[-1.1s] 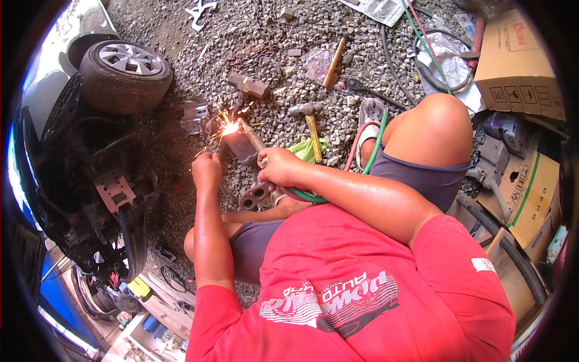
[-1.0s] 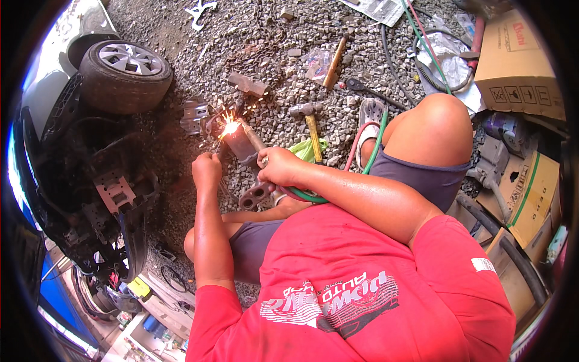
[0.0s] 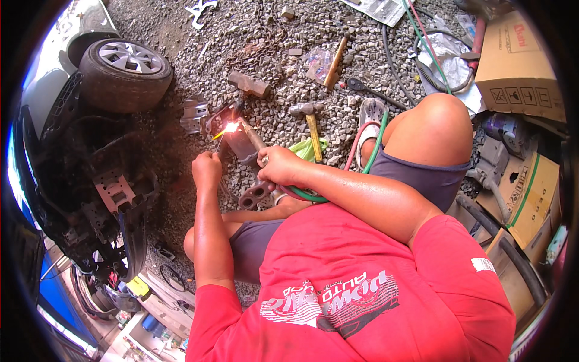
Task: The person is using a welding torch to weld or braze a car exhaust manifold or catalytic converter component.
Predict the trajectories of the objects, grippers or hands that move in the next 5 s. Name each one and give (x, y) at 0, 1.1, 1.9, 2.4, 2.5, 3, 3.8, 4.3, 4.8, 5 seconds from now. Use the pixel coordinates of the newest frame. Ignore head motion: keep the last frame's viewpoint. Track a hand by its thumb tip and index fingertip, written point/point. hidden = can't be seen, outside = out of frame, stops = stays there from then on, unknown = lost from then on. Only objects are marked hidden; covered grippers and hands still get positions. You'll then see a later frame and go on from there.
gas welding torch with red and green hoses: (255, 139) (255, 140) (255, 139) (255, 140) (255, 140) (256, 140) (253, 133) (251, 111) stops
thin bent metal filler rod: (219, 144) hidden (219, 144) (217, 144) (217, 144) (217, 144) (205, 145) (176, 185) (163, 184) (175, 178)
right hand: (260, 177)/(259, 167) (260, 178)/(261, 168) (261, 176)/(261, 167) (260, 177)/(261, 169) (261, 177)/(262, 169) (262, 178)/(261, 169) (259, 171)/(259, 162) (254, 152)/(259, 146) stops

